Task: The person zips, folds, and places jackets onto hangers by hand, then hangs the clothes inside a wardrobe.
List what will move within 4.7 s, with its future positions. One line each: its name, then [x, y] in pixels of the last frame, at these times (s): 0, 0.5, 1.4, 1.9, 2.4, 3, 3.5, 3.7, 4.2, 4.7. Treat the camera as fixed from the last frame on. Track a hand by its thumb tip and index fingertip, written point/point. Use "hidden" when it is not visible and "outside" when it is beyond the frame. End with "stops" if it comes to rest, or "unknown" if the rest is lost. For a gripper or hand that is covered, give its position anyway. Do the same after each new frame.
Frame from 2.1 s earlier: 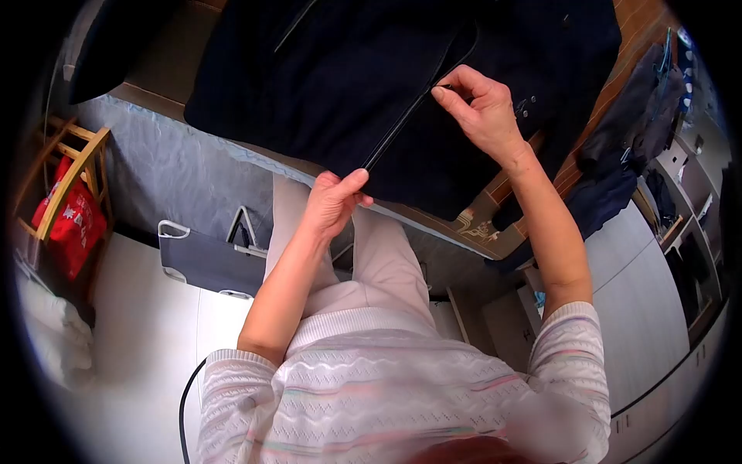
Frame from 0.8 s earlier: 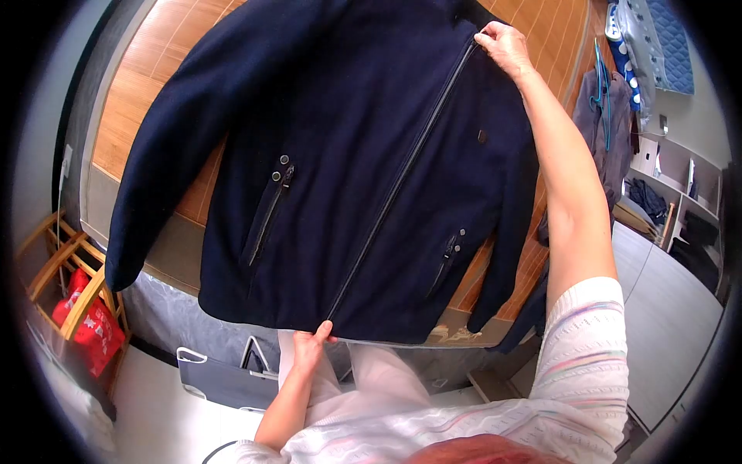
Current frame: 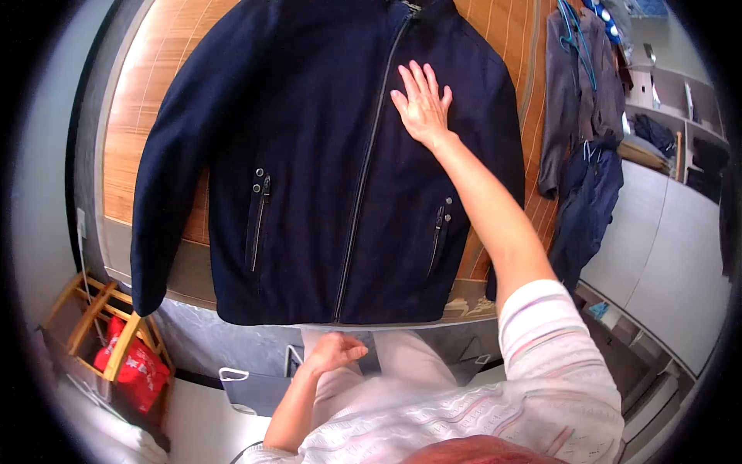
navy jacket with brown collar label: [582, 215] [582, 215] [582, 215] [582, 215] [585, 213] [580, 222] [582, 260] [583, 274] [569, 321] [556, 323]
pale blue wire hanger: [587, 152] [587, 152] [587, 152] [586, 159] [584, 167] [596, 201] [569, 283] [579, 296] [584, 325] [550, 330]
left hand: [361, 343]/[357, 341] [252, 89]/[254, 62] [477, 189]/[476, 172] [468, 189]/[461, 174] [468, 188]/[462, 173] [468, 187]/[466, 172] [567, 306]/[554, 294] [556, 314]/[555, 312] [583, 319]/[585, 311] [551, 312]/[557, 289]
right hand: [393, 94]/[403, 68] [454, 91]/[465, 71] [555, 245]/[560, 238] [584, 173]/[595, 166] [588, 178]/[588, 174] [596, 208]/[592, 217] [570, 313]/[567, 307] [588, 327]/[578, 323] [613, 350]/[610, 336] [572, 356]/[567, 348]

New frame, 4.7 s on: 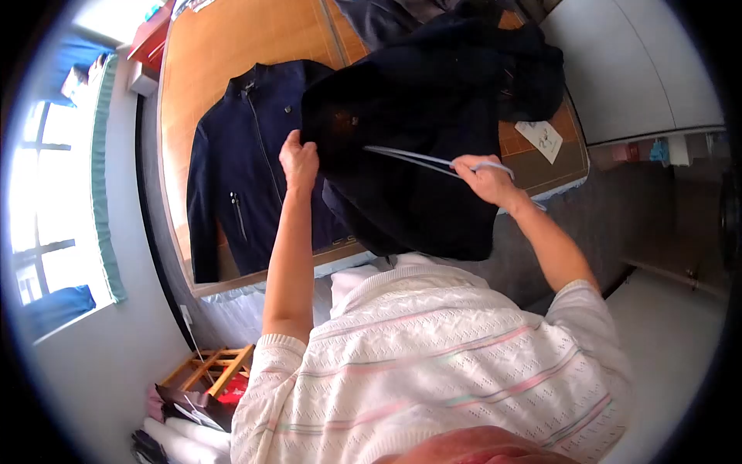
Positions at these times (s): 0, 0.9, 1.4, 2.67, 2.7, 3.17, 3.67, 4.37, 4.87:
navy jacket with brown collar label: [406, 151] [423, 166] [423, 176] [331, 230] [337, 224] [288, 285] [273, 201] [313, 229] [323, 233]
pale blue wire hanger: [446, 166] [505, 136] stops
left hand: [308, 144]/[306, 132] [369, 237]/[377, 217] [341, 248]/[333, 226] [233, 315]/[229, 293] [247, 317]/[249, 294] [149, 337]/[148, 326] [183, 188]/[176, 187] [237, 298]/[234, 293] [275, 285]/[271, 277]
right hand: [461, 163]/[459, 163] [406, 100]/[384, 103] [390, 130]/[381, 129] [171, 415]/[154, 401] [175, 408]/[161, 396] [259, 300]/[270, 281] [256, 100]/[258, 92] [343, 257]/[351, 259] [321, 268]/[322, 270]

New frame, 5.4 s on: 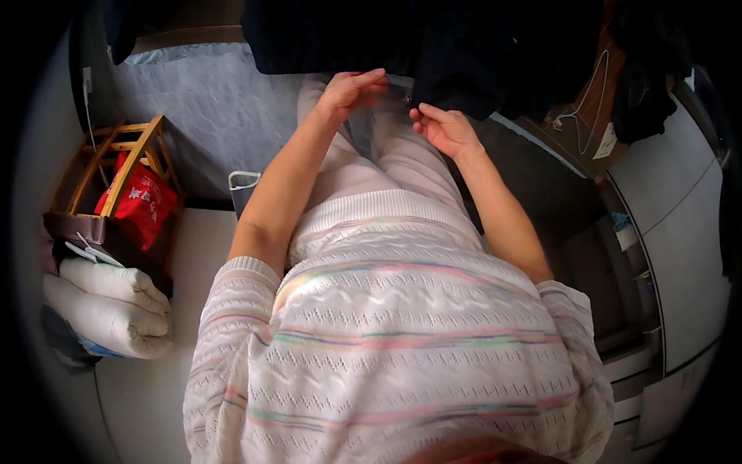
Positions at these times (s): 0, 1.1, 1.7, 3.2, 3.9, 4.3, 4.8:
left hand: [381, 71]/[383, 76] [407, 86]/[408, 88] [407, 83]/[409, 85] [410, 88]/[407, 92] [397, 95]/[396, 99] [399, 100]/[390, 109] [392, 87]/[396, 94]
right hand: [423, 106]/[419, 106] [436, 101]/[429, 97] [436, 101]/[428, 95] [428, 92]/[423, 89] [408, 99]/[402, 107] [414, 85]/[412, 92] [418, 76]/[415, 85]

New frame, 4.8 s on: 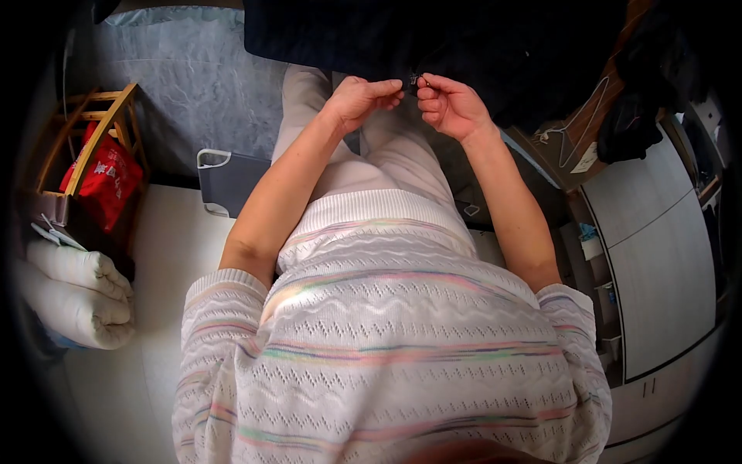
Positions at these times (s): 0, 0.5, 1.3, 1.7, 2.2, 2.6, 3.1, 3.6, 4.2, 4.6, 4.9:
navy jacket with brown collar label: [417, 35] [419, 36] [419, 40] [422, 39] [412, 43] [419, 39] [420, 42] [426, 45] stops
left hand: [398, 81]/[400, 89] [404, 81]/[408, 86] [402, 82]/[409, 90] [408, 82]/[412, 91] [408, 88]/[408, 92] [408, 87]/[408, 92] [413, 85]/[410, 93] [415, 77]/[418, 78] [417, 88]/[412, 91] [420, 90]/[411, 89] [421, 92]/[414, 93]
right hand: [428, 75]/[424, 83] [432, 84]/[426, 94] [433, 72]/[423, 89] [428, 102]/[415, 113] [423, 79]/[421, 61] [424, 90]/[426, 78] [424, 97]/[431, 96] [417, 115]/[423, 114] [420, 117]/[427, 119] [422, 113]/[426, 114] [421, 109]/[427, 112]

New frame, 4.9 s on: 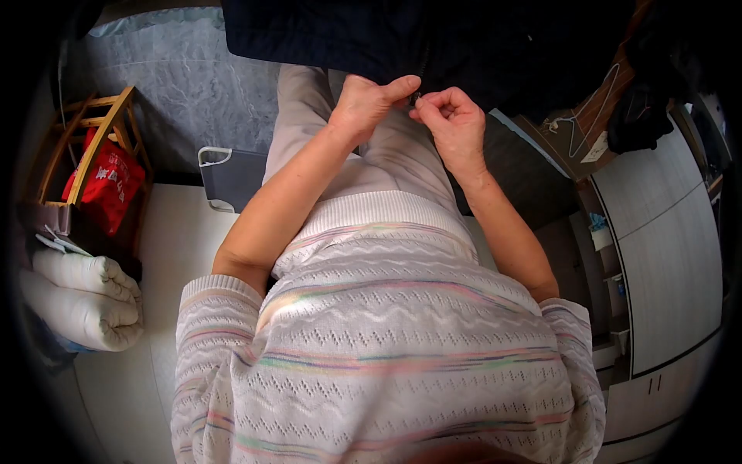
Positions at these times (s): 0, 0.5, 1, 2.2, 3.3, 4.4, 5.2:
navy jacket with brown collar label: [417, 35] [416, 38] [415, 40] [421, 36] [408, 33] [404, 26] [401, 31]
left hand: [418, 83]/[410, 83] [415, 88]/[412, 87] [413, 81]/[410, 87] [413, 85]/[413, 86] [393, 87]/[392, 96] [391, 86]/[388, 95] [390, 80]/[399, 89]
right hand: [419, 101]/[426, 104] [425, 102]/[418, 109] [426, 99]/[420, 108] [434, 89]/[424, 95] [405, 94]/[401, 101] [415, 82]/[412, 61] [420, 82]/[419, 73]

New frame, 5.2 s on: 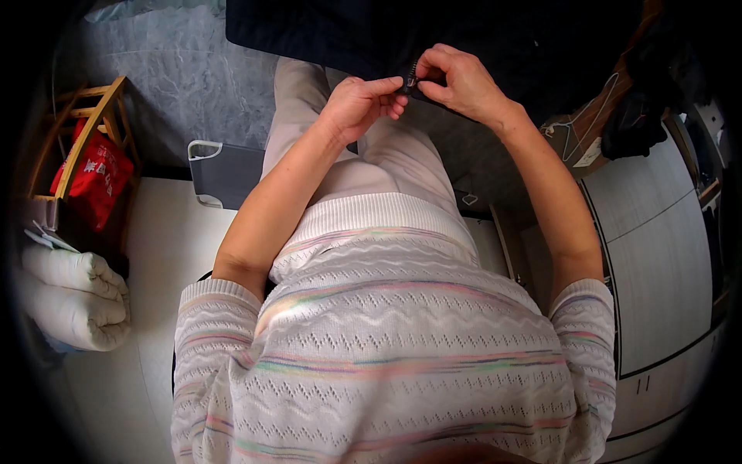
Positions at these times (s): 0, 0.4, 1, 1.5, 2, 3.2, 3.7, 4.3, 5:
navy jacket with brown collar label: [412, 29] [413, 27] [410, 24] outside outside outside outside outside hidden
left hand: [397, 78]/[405, 88] [403, 82]/[403, 94] [400, 83]/[398, 99] [378, 92]/[363, 95] [370, 86]/[357, 81] unknown
right hand: [427, 83]/[427, 72] [427, 80]/[423, 74] [421, 75]/[422, 70] outside unknown

